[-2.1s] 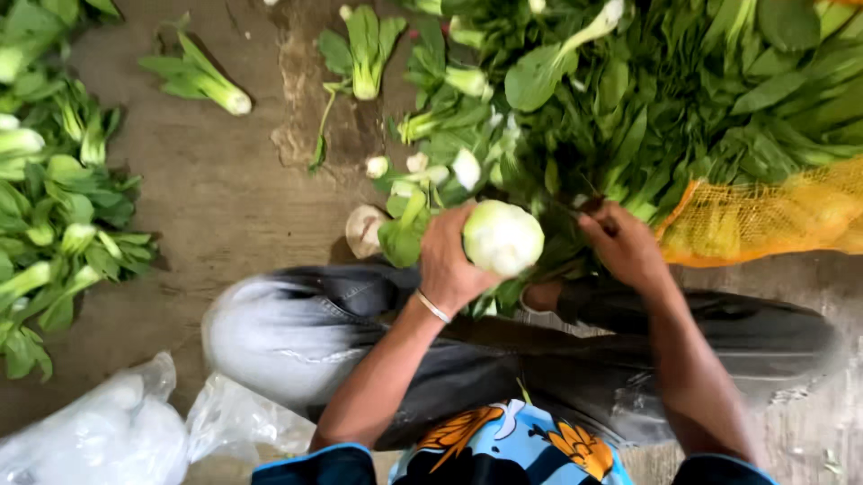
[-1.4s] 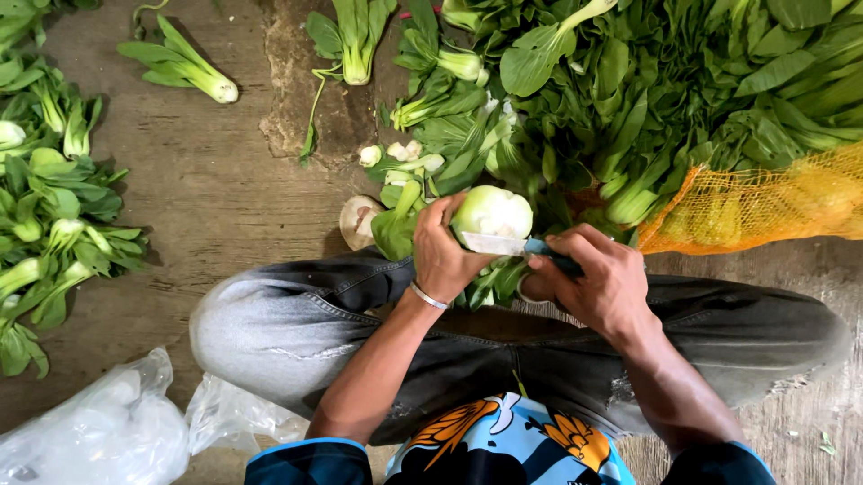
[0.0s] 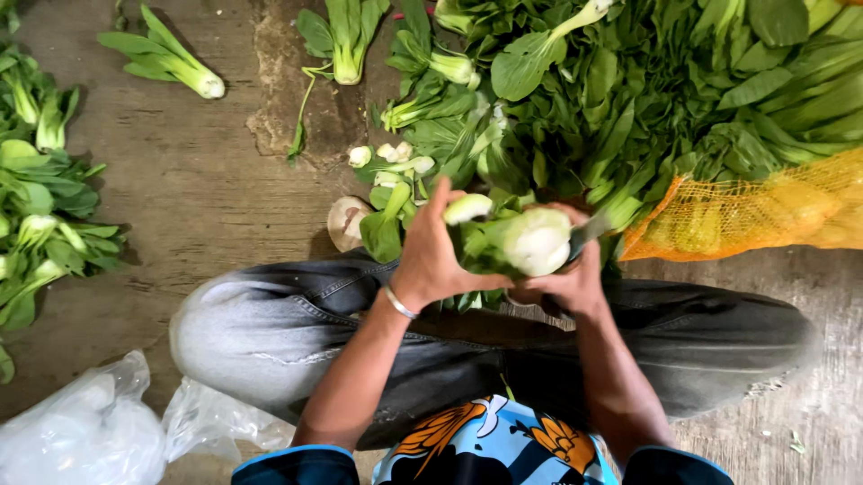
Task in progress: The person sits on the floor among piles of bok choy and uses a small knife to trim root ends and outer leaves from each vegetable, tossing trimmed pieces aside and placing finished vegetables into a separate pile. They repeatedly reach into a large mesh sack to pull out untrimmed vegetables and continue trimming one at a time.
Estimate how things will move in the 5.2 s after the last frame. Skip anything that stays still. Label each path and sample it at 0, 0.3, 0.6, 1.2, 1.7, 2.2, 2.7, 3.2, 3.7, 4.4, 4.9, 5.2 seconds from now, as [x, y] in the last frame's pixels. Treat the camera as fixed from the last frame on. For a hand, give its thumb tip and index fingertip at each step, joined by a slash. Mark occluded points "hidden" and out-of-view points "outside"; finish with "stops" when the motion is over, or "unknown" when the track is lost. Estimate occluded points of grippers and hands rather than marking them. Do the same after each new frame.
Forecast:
small blue-handled knife: [584, 234] [582, 221] [529, 250] [516, 245] hidden hidden hidden [608, 176] [666, 158] [701, 162] [736, 165] [744, 174]
bok choy head: [526, 242] [523, 265] [489, 229] [493, 232] [489, 208] [391, 168] hidden hidden hidden hidden hidden hidden
large bok choy head: hidden hidden hidden hidden hidden hidden hidden hidden [619, 202] [619, 202] [650, 176] [652, 170]
outer bok choy leaf: [467, 216] [429, 211] stops
left hand: [511, 287]/[458, 186] [527, 310]/[497, 183] [500, 259]/[479, 197] [501, 262]/[484, 206] [516, 230]/[464, 173] [355, 129]/[370, 123] [246, 75]/[245, 58] [339, 128]/[339, 118] [390, 135]/[381, 122] [626, 220]/[601, 182] [648, 218]/[613, 172] [632, 221]/[599, 172]
right hand: [527, 286]/[549, 201] [564, 277]/[530, 227] [543, 262]/[555, 237] [528, 263]/[541, 234] [584, 213]/[588, 215] [528, 214]/[537, 223] [508, 232]/[516, 221] [596, 170]/[610, 162] [648, 177]/[674, 174] [664, 163]/[694, 160] [698, 176]/[750, 150] [708, 187]/[758, 159]

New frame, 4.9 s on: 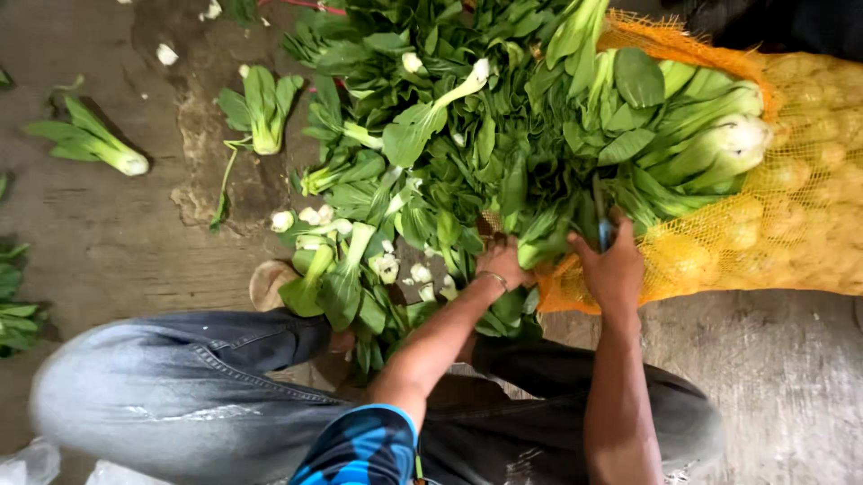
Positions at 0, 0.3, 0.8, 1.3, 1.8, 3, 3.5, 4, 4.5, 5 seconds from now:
small blue-handled knife: [603, 225] [603, 237] [517, 271] [405, 314] [381, 306] [362, 323] [455, 268] [474, 279] [488, 287] [451, 285]
large bok choy head: [550, 232] [547, 227] [428, 283] [373, 318] [332, 279] [328, 315] [339, 335] [368, 306] [324, 271] hidden
bok choy root slice: hidden hidden hidden hidden hidden [321, 317] [412, 232] hidden hidden hidden
left hand: [545, 276]/[512, 230] [526, 280]/[496, 232] [373, 313]/[381, 238] [340, 339]/[322, 225] [342, 311]/[292, 244] [334, 356]/[287, 277] [341, 379]/[290, 285] [362, 286]/[351, 254] [236, 220]/[259, 219] outside
right hand: [569, 238]/[616, 210] [571, 251]/[616, 221] [479, 282]/[496, 249] [372, 340]/[384, 286] [383, 318]/[399, 297] [365, 340]/[379, 317] [446, 280]/[463, 265] [456, 277]/[462, 281] [497, 242]/[482, 254] [427, 284]/[455, 274]

